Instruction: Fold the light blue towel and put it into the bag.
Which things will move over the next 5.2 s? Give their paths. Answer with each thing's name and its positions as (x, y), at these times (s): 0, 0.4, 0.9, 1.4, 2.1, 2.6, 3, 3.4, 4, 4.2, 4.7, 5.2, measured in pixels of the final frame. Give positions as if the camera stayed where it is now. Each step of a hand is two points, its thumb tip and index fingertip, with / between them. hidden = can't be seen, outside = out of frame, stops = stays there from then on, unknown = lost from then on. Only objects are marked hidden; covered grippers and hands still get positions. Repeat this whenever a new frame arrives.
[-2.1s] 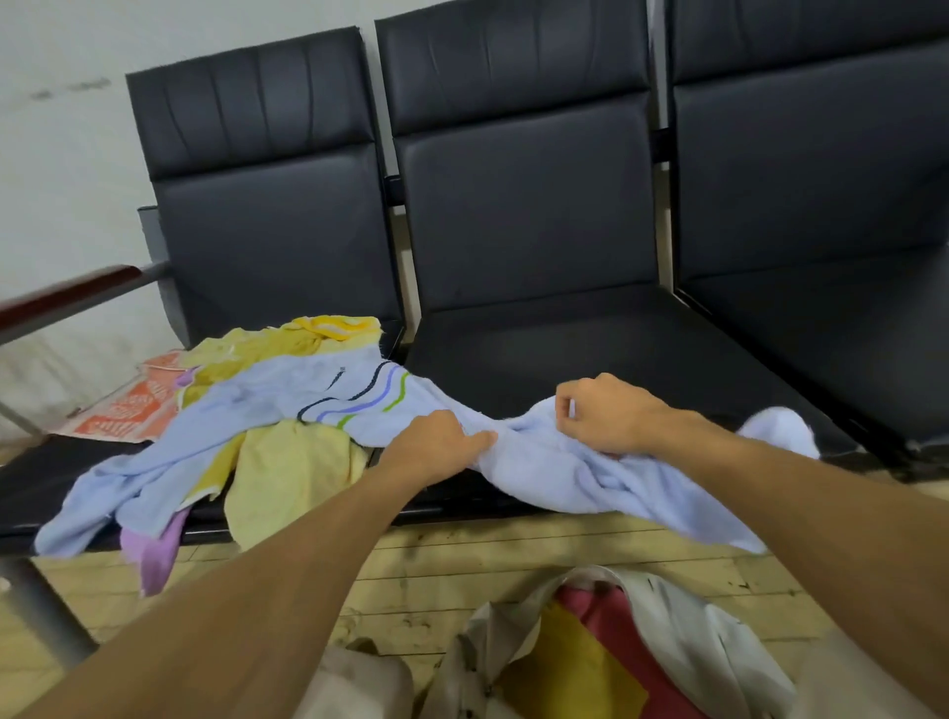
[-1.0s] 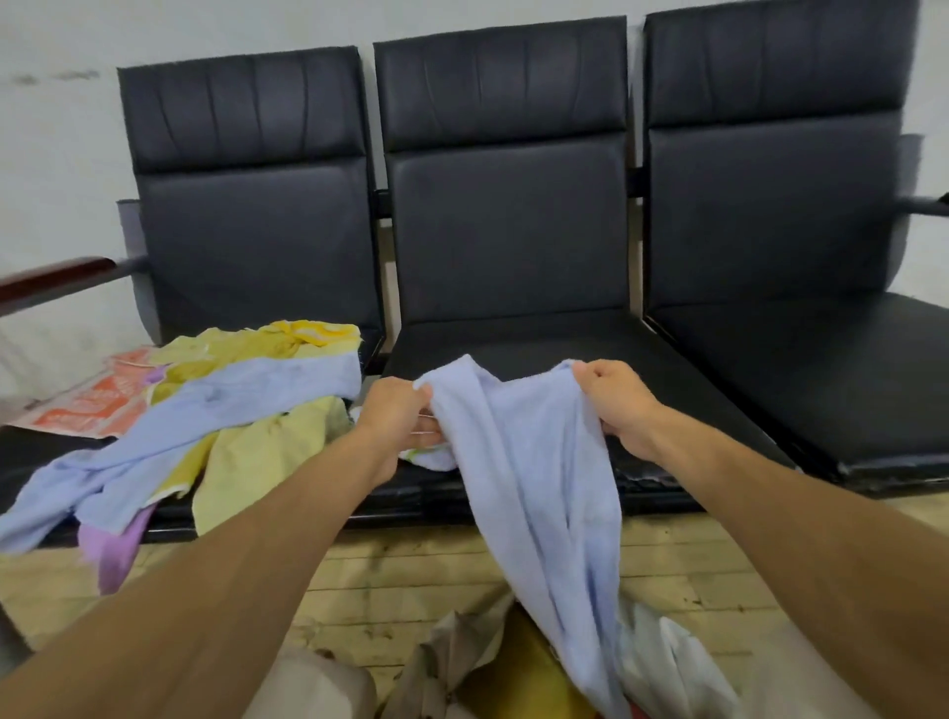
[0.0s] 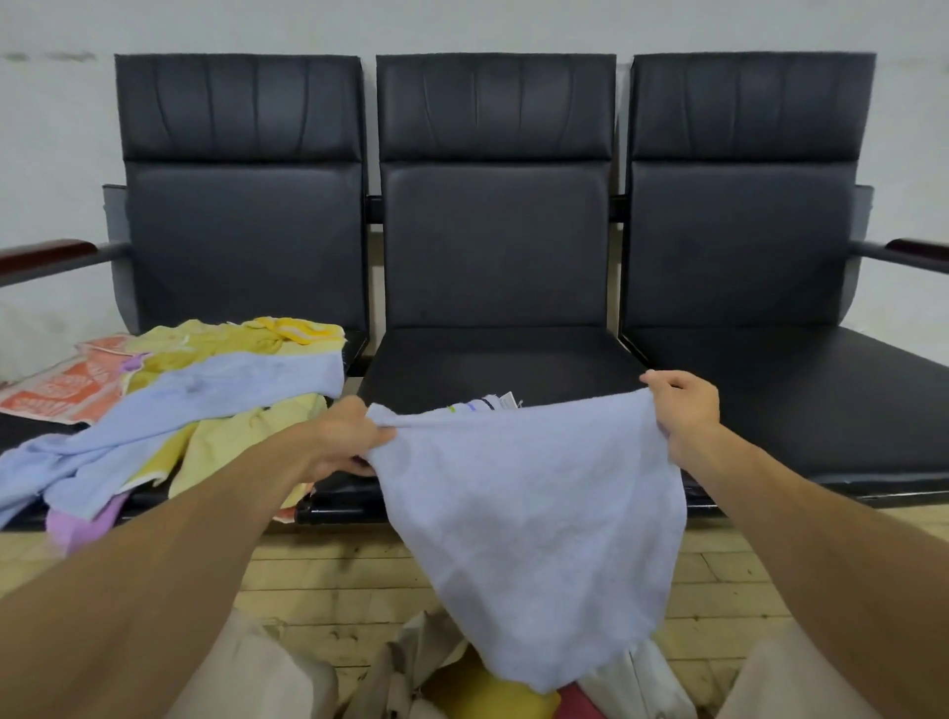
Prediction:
light blue towel with stripes: (534, 519) (531, 488) (514, 397) (534, 410) (521, 413) (506, 409) (511, 428) (513, 475) (506, 443) (504, 440) (508, 449) (508, 449)
left hand: (394, 433)/(391, 431) (374, 362)/(376, 387) (317, 149)/(329, 144) (260, 103)/(278, 88) (293, 208)/(307, 190) (325, 237)/(340, 246) (391, 305)/(392, 316) (424, 439)/(414, 439) (412, 407)/(409, 408) (391, 393)/(388, 398) (392, 430)/(391, 442) (391, 430)/(371, 419)
right hand: (652, 375)/(649, 371) (646, 332)/(653, 321) (789, 223)/(759, 172) (828, 125)/(795, 83) (753, 210)/(740, 233) (687, 247)/(686, 240) (628, 302)/(638, 295) (618, 433)/(611, 440) (604, 407)/(584, 410) (626, 393)/(606, 390) (630, 440)/(635, 460) (632, 434)/(634, 443)

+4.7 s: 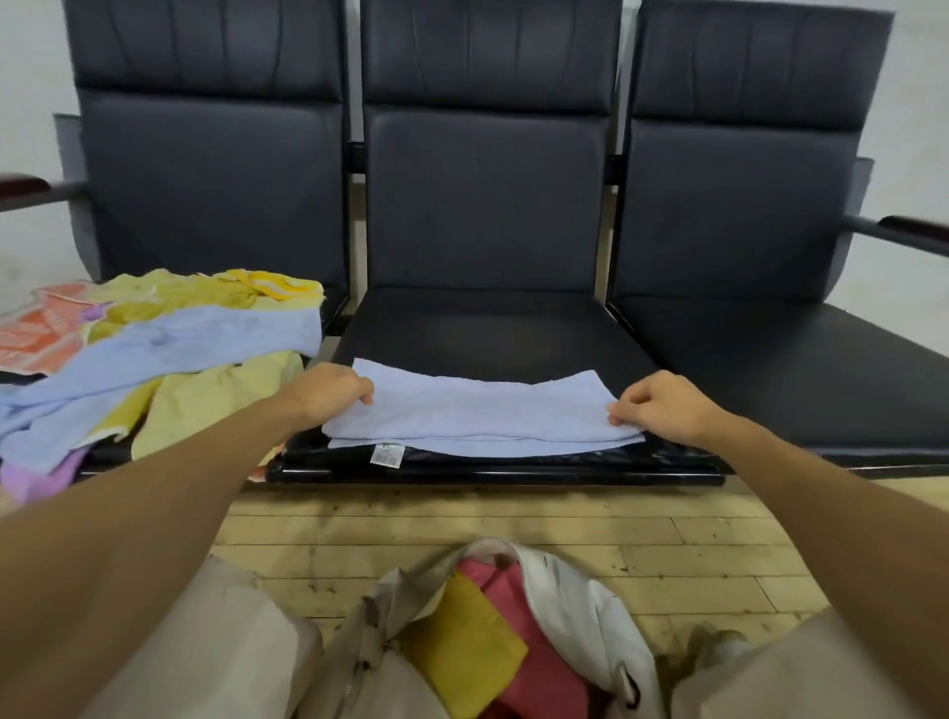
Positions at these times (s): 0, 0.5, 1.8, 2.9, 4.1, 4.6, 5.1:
light blue towel with stripes: (486, 414) (487, 414) (536, 424) (540, 497) (513, 690) (491, 650) (518, 605)
cream fabric bag: (492, 637) (492, 637) (492, 637) (492, 637) outside (494, 705) (488, 694)
left hand: (367, 391)/(367, 403) (368, 391)/(347, 379) (524, 359)/(533, 365) (500, 467)/(505, 468) (515, 582)/(517, 576) (557, 528)/(555, 530) (551, 523)/(551, 524)
right hand: (609, 409)/(612, 429) (611, 403)/(612, 412) (584, 364)/(569, 392) (558, 443)/(546, 453) (553, 641)/(539, 619) (496, 647)/(519, 605) (487, 613)/(497, 609)

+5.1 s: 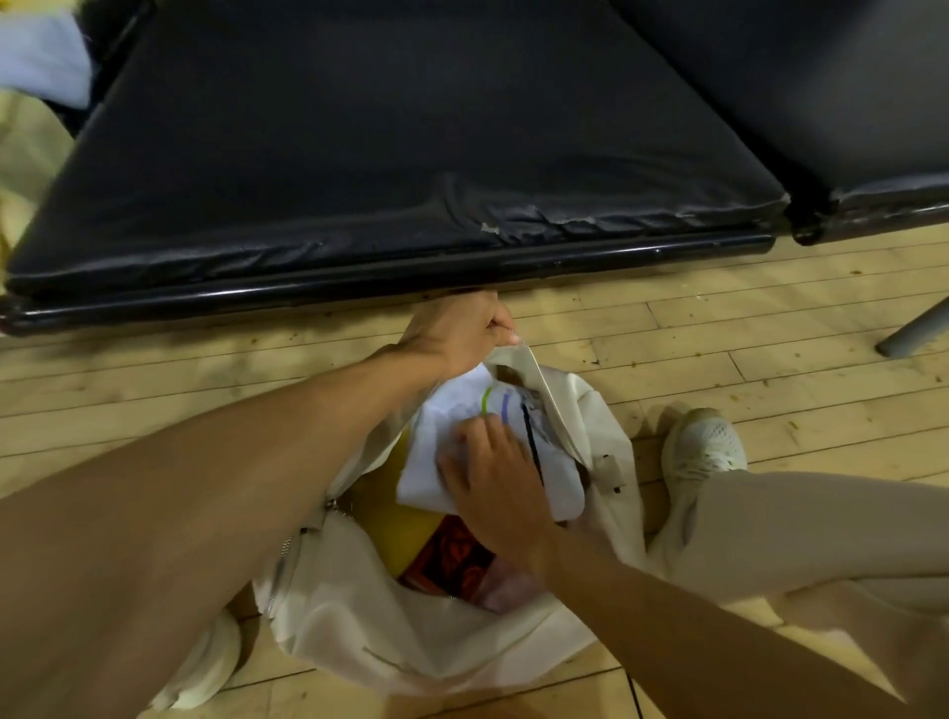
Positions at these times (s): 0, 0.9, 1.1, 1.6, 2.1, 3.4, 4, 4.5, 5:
light blue towel with stripes: (482, 430) (483, 441) (469, 452) (484, 447) stops
plain light blue towel: (41, 56) (41, 56) (41, 56) (41, 56) (41, 56) outside outside outside (186, 191)
cream fabric bag: (452, 534) (451, 531) (447, 520) (452, 431) stops
left hand: (518, 331)/(518, 333) (496, 348)/(501, 345) (494, 364)/(497, 336) (375, 309)/(406, 308) outside outside outside unknown
right hand: (444, 447)/(458, 436) (419, 448)/(432, 404) (465, 470)/(468, 446) (443, 324)/(446, 337) (85, 103)/(100, 129) outside outside outside outside

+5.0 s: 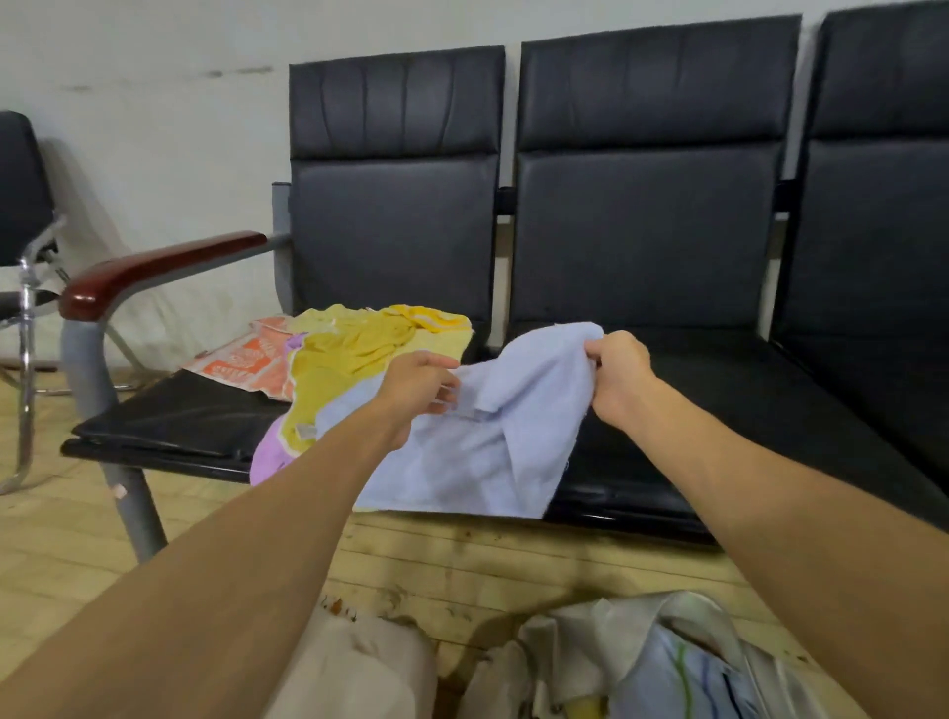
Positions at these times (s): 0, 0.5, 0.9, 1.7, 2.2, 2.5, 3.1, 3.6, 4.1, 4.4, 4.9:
plain light blue towel: (489, 430) (654, 498) (673, 516) (641, 509) (648, 520) (658, 520) (663, 508) (665, 520) (667, 520) (671, 525) (674, 516)
left hand: (443, 380)/(459, 369) (596, 433)/(604, 425) (631, 457)/(624, 444) (580, 443)/(580, 455) (629, 450)/(624, 431) (649, 435)/(627, 455) (625, 399)/(625, 422) (617, 423)/(615, 431) (589, 441)/(578, 437) (583, 410)/(576, 407) (600, 350)/(602, 356)
right hand: (584, 358)/(575, 347) (790, 384)/(776, 393) (746, 440)/(765, 396) (833, 412)/(837, 417) (755, 471)/(778, 478) (729, 491)/(769, 507) (820, 434)/(808, 451) (835, 437)/(815, 450) (817, 502)/(851, 493) (831, 452)/(836, 475) (816, 415)/(809, 437)

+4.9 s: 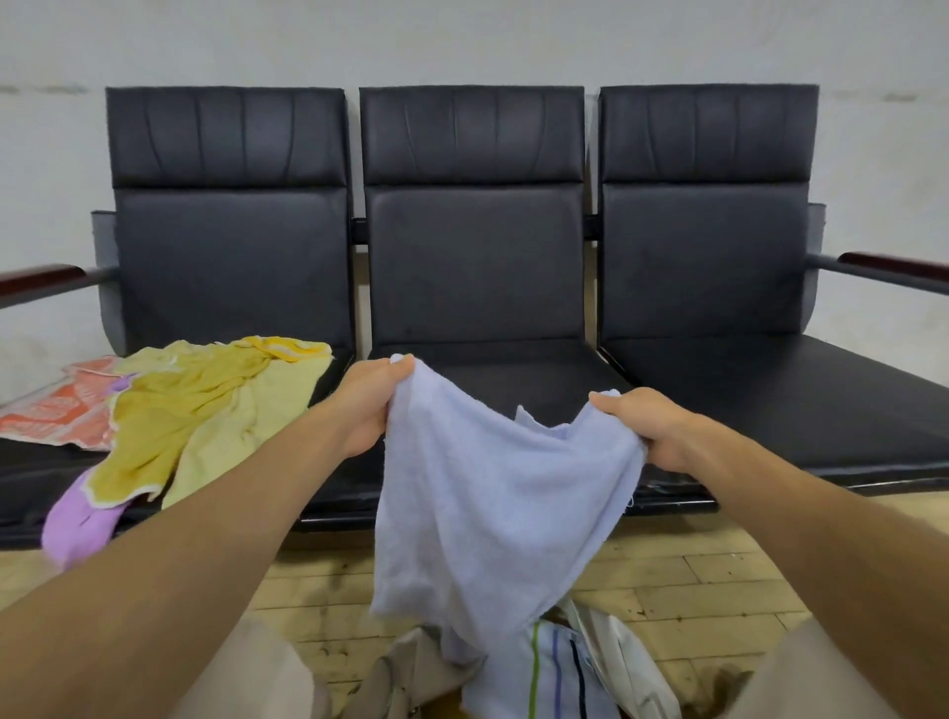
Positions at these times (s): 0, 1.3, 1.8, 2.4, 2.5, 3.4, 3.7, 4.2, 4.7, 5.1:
plain light blue towel: (497, 501) (486, 439) (483, 434) (484, 424) (487, 422) (501, 438) (504, 474) (504, 482) (497, 458) (500, 469)
left hand: (413, 359)/(418, 365) (224, 189)/(245, 220) (281, 201)/(265, 226) (293, 246)/(305, 254) (287, 238)/(297, 248) (372, 315)/(368, 317) (392, 384)/(389, 384) (412, 441)/(400, 449) (387, 390)/(389, 389) (387, 442)/(402, 455)
right hand: (588, 397)/(590, 416) (717, 190)/(691, 142) (691, 200)/(682, 200) (663, 244)/(652, 237) (668, 232)/(657, 233) (613, 304)/(612, 305) (586, 384)/(580, 390) (561, 452)/(553, 445) (596, 376)/(587, 383) (600, 428)/(607, 450)

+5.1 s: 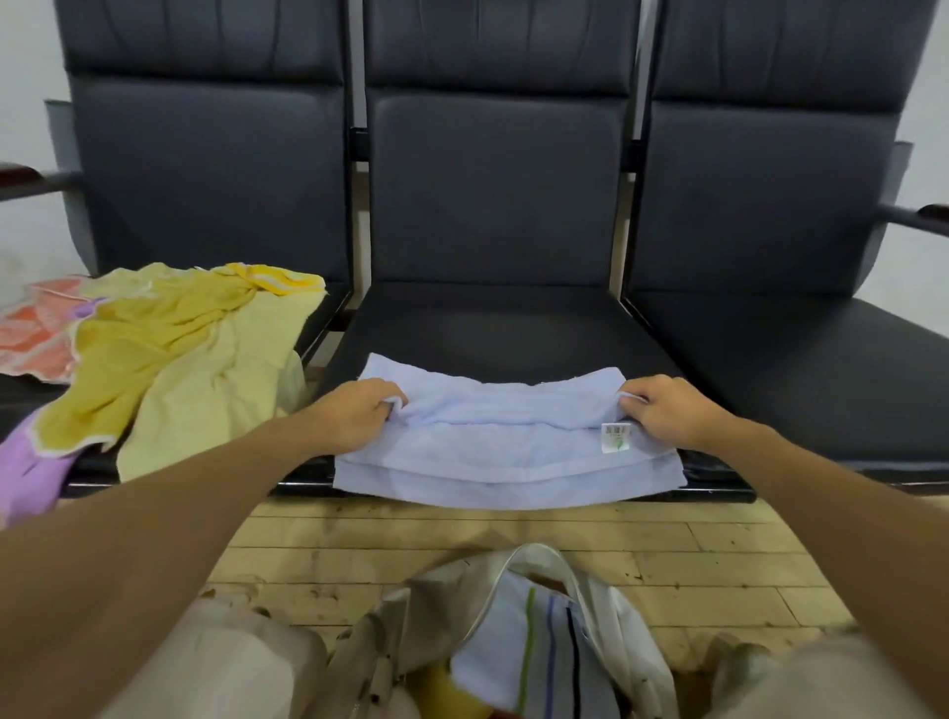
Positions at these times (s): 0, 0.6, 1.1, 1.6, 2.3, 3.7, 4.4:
plain light blue towel: (507, 437) (503, 403) (499, 417) (495, 418) (568, 434) (580, 589) (540, 705)
left hand: (381, 398)/(398, 413) (362, 340)/(378, 338) (356, 374)/(340, 385) (378, 369)/(363, 371) (575, 350)/(567, 371) (524, 605)/(515, 554) outside
right hand: (626, 399)/(632, 426) (651, 355)/(634, 368) (646, 398)/(651, 415) (595, 410)/(610, 415) (619, 387)/(611, 409) (596, 530)/(595, 541) (565, 688)/(568, 661)

